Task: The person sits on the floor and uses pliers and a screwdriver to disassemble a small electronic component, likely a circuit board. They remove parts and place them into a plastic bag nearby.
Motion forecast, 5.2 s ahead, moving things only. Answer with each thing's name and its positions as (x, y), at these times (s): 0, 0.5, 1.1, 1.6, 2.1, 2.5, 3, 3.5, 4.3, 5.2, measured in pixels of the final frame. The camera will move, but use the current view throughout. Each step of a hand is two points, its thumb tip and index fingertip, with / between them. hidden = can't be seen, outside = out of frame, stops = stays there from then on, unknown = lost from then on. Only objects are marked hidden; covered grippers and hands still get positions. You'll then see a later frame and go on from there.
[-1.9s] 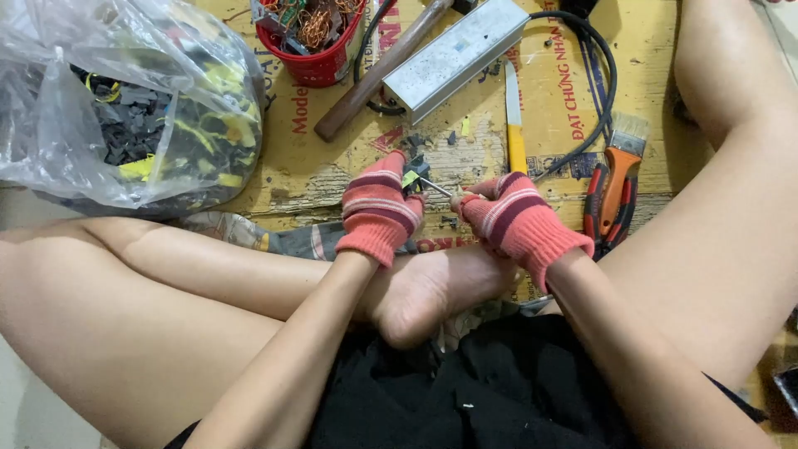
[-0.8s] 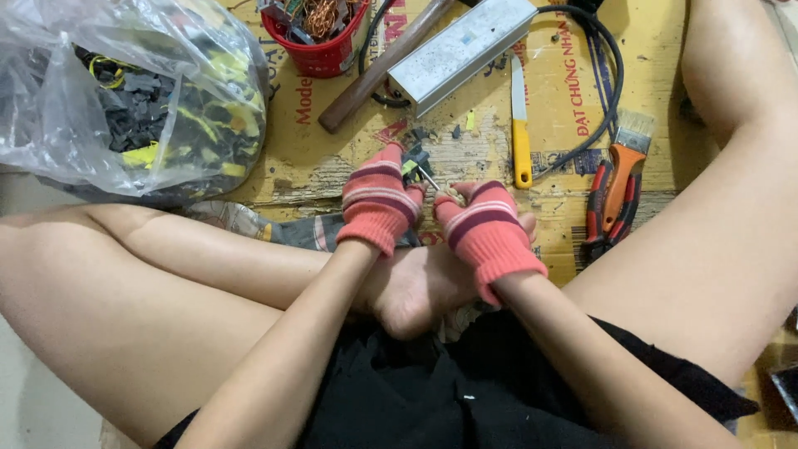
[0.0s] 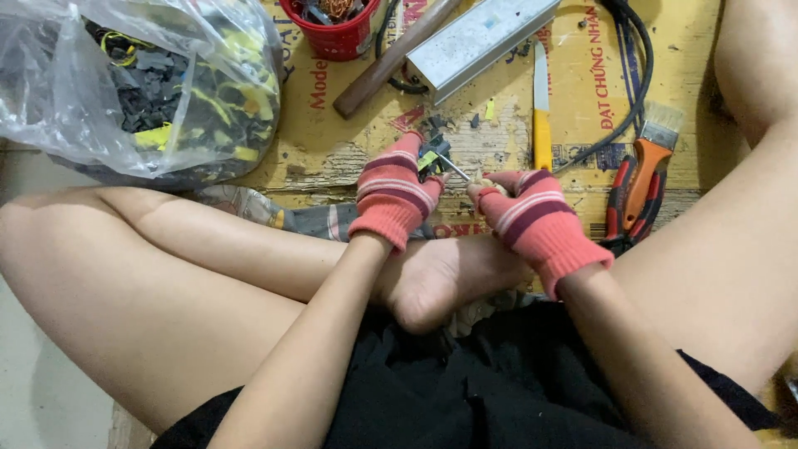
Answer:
small green circuit board: (431, 156) (434, 157) (437, 160) (434, 155) (436, 159) (442, 159) (441, 159) (445, 159) (449, 156) (450, 147)
flathead screwdriver with wrapped handle: (476, 185) (481, 189) (474, 187) (458, 187) (484, 186) (486, 188) (478, 188) (483, 185) (462, 181) (465, 173)
left hand: (436, 178)/(420, 147) (438, 179)/(421, 152) (439, 180)/(427, 146) (440, 176)/(418, 147) (446, 178)/(424, 144) (449, 181)/(429, 142) (448, 182)/(427, 142) (454, 190)/(428, 151) (456, 180)/(427, 157) (469, 173)/(438, 164)
right hand: (491, 199)/(486, 181) (496, 193)/(484, 192) (482, 189)/(476, 188) (455, 197)/(475, 185) (492, 198)/(486, 196) (499, 185)/(487, 198) (488, 193)/(472, 193) (483, 191)/(470, 202) (467, 179)/(456, 202) (443, 172)/(458, 178)

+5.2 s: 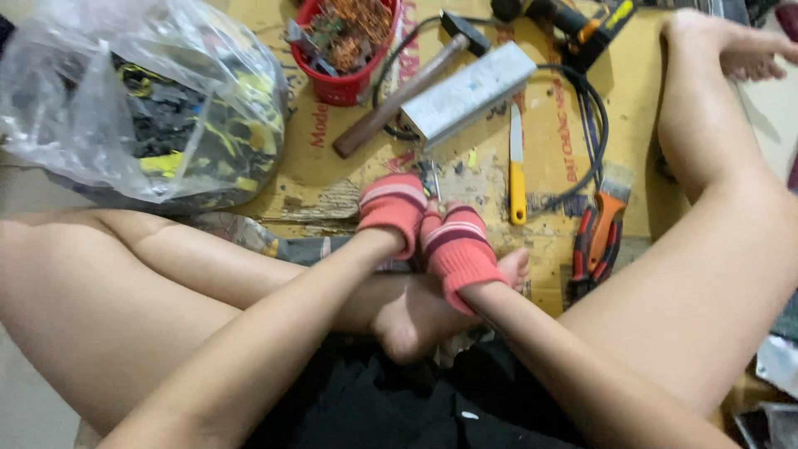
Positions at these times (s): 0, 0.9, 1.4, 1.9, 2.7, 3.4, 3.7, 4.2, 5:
small green circuit board: (425, 182) (423, 186) (376, 173) (367, 163) (369, 160) (367, 161) (386, 170) (413, 187) (378, 179)
red and black pliers: (591, 256) (596, 265) (579, 134) (440, 177) (440, 174) (397, 163) (411, 163) (467, 191) (453, 226)
left hand: (443, 207)/(414, 197) (433, 206)/(413, 183) (404, 182)/(380, 171) (385, 187)/(347, 148) (383, 184)/(348, 152) (384, 185)/(353, 155) (400, 202)/(364, 162) (440, 222)/(410, 180) (395, 219)/(371, 181)
right hand: (420, 205)/(432, 210) (580, 147)/(575, 139) (556, 149)/(541, 133) (450, 206)/(477, 200) (448, 184)/(472, 183) (526, 153)/(504, 149) (477, 170)/(464, 162) (459, 204)/(452, 179) (468, 246)/(449, 242)

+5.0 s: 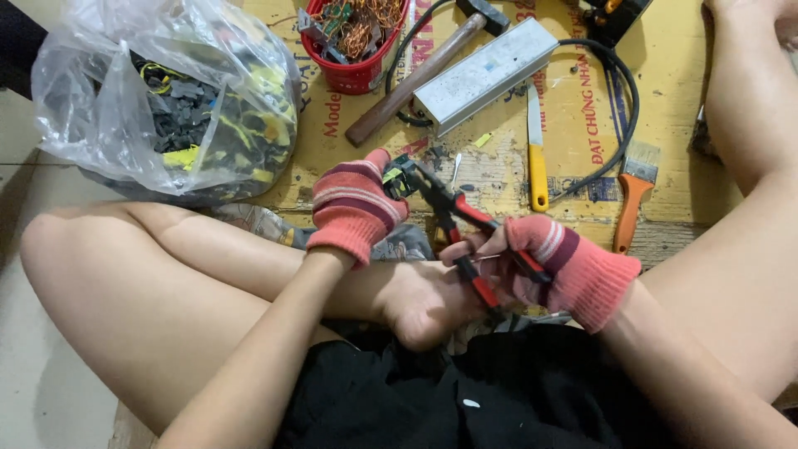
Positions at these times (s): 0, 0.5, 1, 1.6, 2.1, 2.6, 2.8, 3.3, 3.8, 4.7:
small green circuit board: (400, 178) (406, 191) (401, 178) (391, 135) (339, 170) hidden hidden hidden (376, 184) (416, 209)
flathead screwdriver with wrapped handle: (446, 212) (446, 212) (446, 212) (446, 212) (446, 212) (446, 212) (446, 212) (446, 212) (446, 212) (480, 238)
red and black pliers: (469, 228) (463, 226) (461, 210) (472, 194) (354, 125) (259, 118) (277, 124) (305, 109) (594, 156) (590, 177)
left hand: (417, 219)/(394, 180) (418, 224)/(394, 186) (417, 222)/(404, 179) (410, 177)/(387, 155) (372, 176)/(360, 176) (381, 170)/(364, 176) (376, 168)/(367, 180) (374, 176)/(367, 178) (388, 196)/(374, 173) (422, 239)/(413, 201)
right hand: (491, 247)/(472, 242) (491, 257)/(474, 232) (499, 264)/(458, 228) (477, 258)/(465, 197) (378, 143)/(356, 136) (268, 138)/(267, 137) (272, 147)/(285, 145) (311, 126)/(294, 120) (569, 188)/(593, 195) (495, 256)/(477, 237)

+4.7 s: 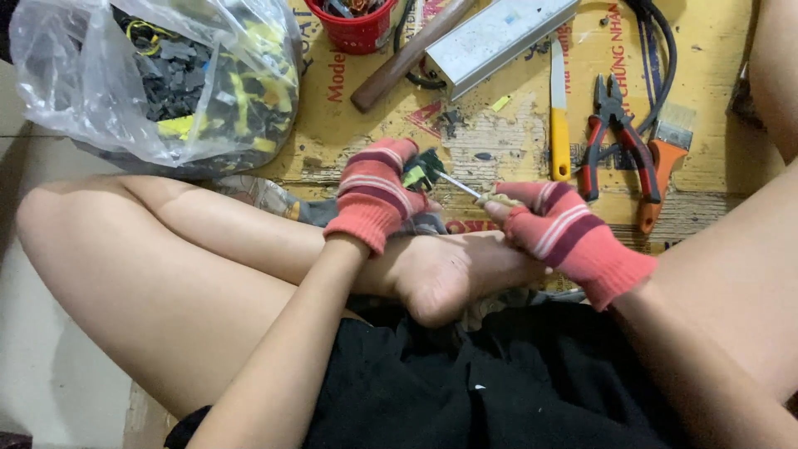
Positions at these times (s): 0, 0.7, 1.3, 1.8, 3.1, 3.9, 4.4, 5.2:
small green circuit board: (423, 171) (430, 178) (432, 181) (424, 174) (414, 216) (420, 216) (418, 168) (407, 164)
flathead screwdriver with wrapped handle: (491, 201) (490, 206) (488, 205) (457, 208) (436, 165) (454, 184) (412, 88) (336, 26)
left hand: (429, 204)/(420, 163) (445, 203)/(423, 180) (440, 207)/(419, 180) (438, 195)/(412, 179) (422, 245)/(417, 190) (434, 233)/(422, 202) (437, 180)/(414, 150) (427, 137)/(395, 175)
right hand: (507, 219)/(488, 199) (497, 210)/(492, 206) (491, 216)/(483, 211) (454, 216)/(475, 206) (438, 206)/(418, 159) (452, 201)/(433, 181) (395, 114)/(417, 94) (315, 61)/(319, 45)

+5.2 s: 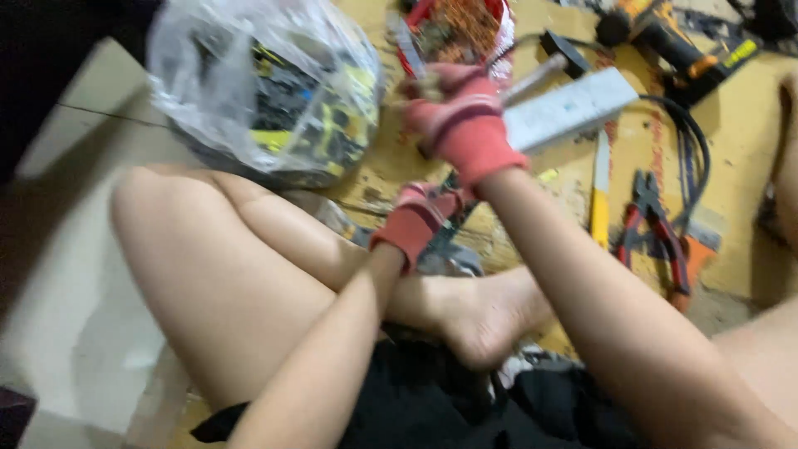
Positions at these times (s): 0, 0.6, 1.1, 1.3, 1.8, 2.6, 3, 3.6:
small green circuit board: (454, 206) (437, 204) (442, 185) (431, 179) (481, 212) (484, 223) (482, 225) (477, 221)
flathead screwdriver with wrapped handle: (424, 77) (347, 54) (333, 12) (519, 138) (555, 237) (514, 238) (515, 237) (514, 230)
left hand: (479, 185)/(442, 214) (442, 163)/(434, 179) (445, 163)/(441, 168) (415, 144)/(413, 157) (478, 192)/(445, 165) (503, 213)/(461, 196) (495, 216)/(462, 201) (495, 215)/(457, 195)
right hand: (401, 103)/(406, 90) (338, 77)/(344, 62) (315, 39)/(345, 9) (493, 144)/(507, 141) (555, 257)/(554, 229) (534, 241)/(544, 250) (508, 269)/(513, 245) (513, 263)/(518, 242)

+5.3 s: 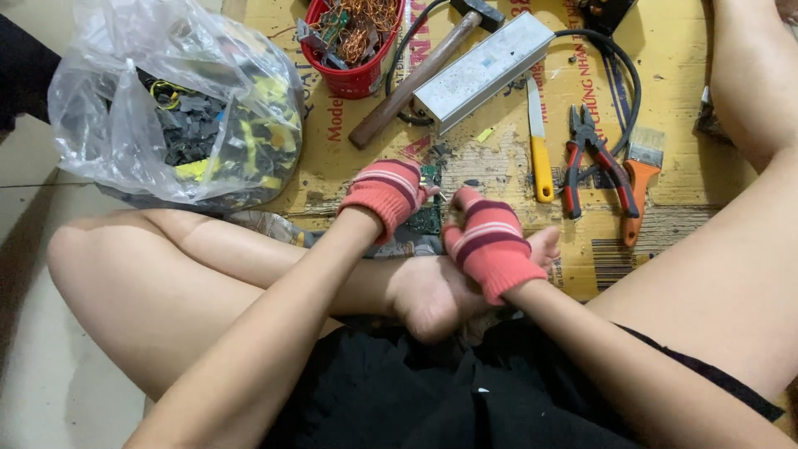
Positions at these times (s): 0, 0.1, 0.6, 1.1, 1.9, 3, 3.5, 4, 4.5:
small green circuit board: (426, 202) (427, 201) (423, 204) (425, 191) (426, 182) (426, 188) (424, 187) (423, 185) (419, 181)
flathead screwdriver with wrapped handle: (454, 212) (456, 210) (493, 143) (480, 210) (481, 188) (485, 196) (480, 211) (466, 206) (501, 174)
right hand: (449, 225)/(452, 205) (449, 213)/(451, 202) (493, 151)/(492, 142) (481, 220)/(479, 203) (464, 205)/(466, 182) (487, 205)/(489, 191) (481, 217)/(480, 205) (464, 223)/(464, 205) (489, 185)/(497, 178)

